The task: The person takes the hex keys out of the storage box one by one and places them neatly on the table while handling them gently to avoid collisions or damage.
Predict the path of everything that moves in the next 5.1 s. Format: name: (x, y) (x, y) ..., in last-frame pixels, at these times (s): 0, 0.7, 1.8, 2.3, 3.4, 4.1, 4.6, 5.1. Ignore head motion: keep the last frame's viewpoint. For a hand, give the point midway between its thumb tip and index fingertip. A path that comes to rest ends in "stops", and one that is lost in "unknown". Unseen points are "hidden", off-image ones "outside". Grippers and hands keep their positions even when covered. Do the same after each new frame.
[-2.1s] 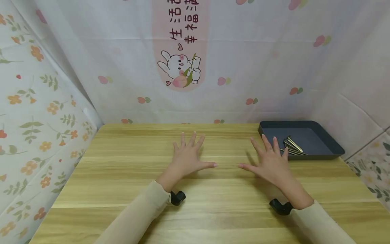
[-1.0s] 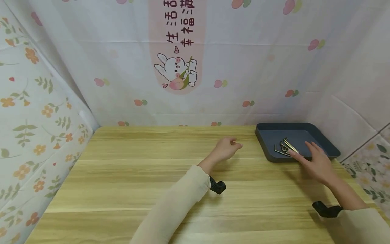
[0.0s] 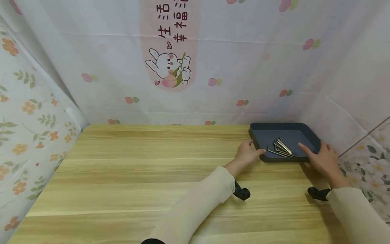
dark blue-gray storage tray: (286, 142) (287, 141) (280, 145) (274, 146) (250, 145) (221, 144) (206, 145) (203, 147)
left hand: (262, 144) (263, 144) (254, 146) (245, 147) (216, 146) (187, 145) (172, 147) (169, 149)
right hand: (318, 143) (319, 148) (311, 152) (315, 150) (286, 148) (256, 145) (243, 148) (241, 149)

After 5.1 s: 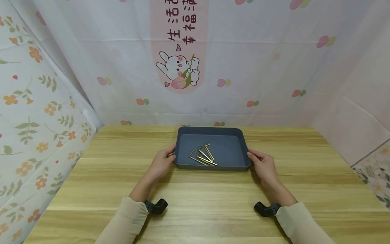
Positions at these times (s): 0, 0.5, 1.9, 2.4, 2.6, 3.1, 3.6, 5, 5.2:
gold hex key: (209, 151) (209, 151) (209, 151) (209, 151) (209, 151) (221, 151) (223, 150) (227, 151) (227, 150)
left hand: (178, 149) (178, 147) (208, 146) (208, 146) (209, 145) (213, 146) (216, 146) (220, 147) (220, 147)

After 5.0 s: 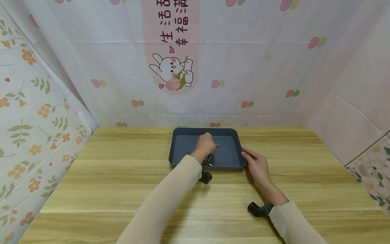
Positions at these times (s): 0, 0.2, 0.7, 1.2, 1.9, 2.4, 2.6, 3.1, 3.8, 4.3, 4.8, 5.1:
gold hex key: (211, 150) (212, 150) (213, 151) (213, 148) (212, 143) (199, 142) (195, 142) (184, 139) (165, 141) (162, 145) (162, 148) (162, 149)
left hand: (215, 148) (215, 147) (217, 148) (216, 147) (216, 141) (204, 140) (200, 139) (189, 135) (168, 136) (166, 141) (165, 144) (165, 145)

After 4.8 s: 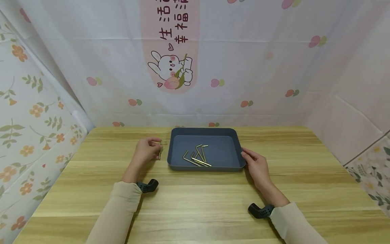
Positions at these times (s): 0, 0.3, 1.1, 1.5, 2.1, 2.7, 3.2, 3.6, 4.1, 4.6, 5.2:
gold hex key: (203, 152) (203, 152) (203, 152) (203, 152) (203, 152) (203, 152) (203, 152) (203, 152) (203, 152) (211, 152) (214, 152)
left hand: (163, 144) (164, 145) (162, 146) (163, 147) (163, 145) (171, 139) (191, 138) (200, 140) (208, 149) (209, 148) (216, 149)

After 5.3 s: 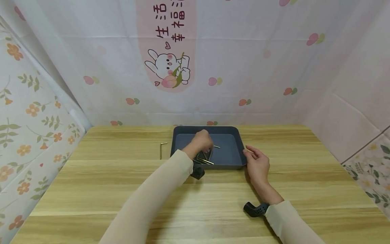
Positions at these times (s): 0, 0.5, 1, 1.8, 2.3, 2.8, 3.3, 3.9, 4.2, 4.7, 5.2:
gold hex key: (211, 151) (213, 152) (213, 151) (214, 148) (213, 142) (200, 142) (188, 138) (178, 141) (171, 143) (163, 142) (158, 147)
left hand: (214, 148) (215, 150) (215, 149) (218, 147) (218, 140) (206, 137) (194, 134) (181, 135) (175, 136) (165, 135) (160, 140)

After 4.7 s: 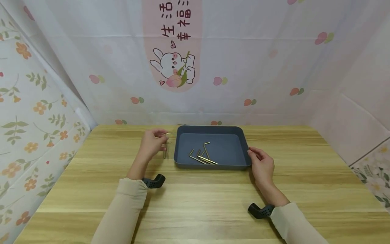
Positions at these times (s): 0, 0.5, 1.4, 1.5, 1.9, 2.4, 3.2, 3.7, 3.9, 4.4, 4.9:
gold hex key: (167, 142) (162, 147) (163, 148) (163, 148) (163, 148) (164, 149) (164, 149) hidden hidden hidden hidden
left hand: (169, 135) (164, 140) (167, 142) (167, 142) (167, 143) (167, 143) (167, 136) (193, 136) (198, 139) (201, 142) (206, 145)

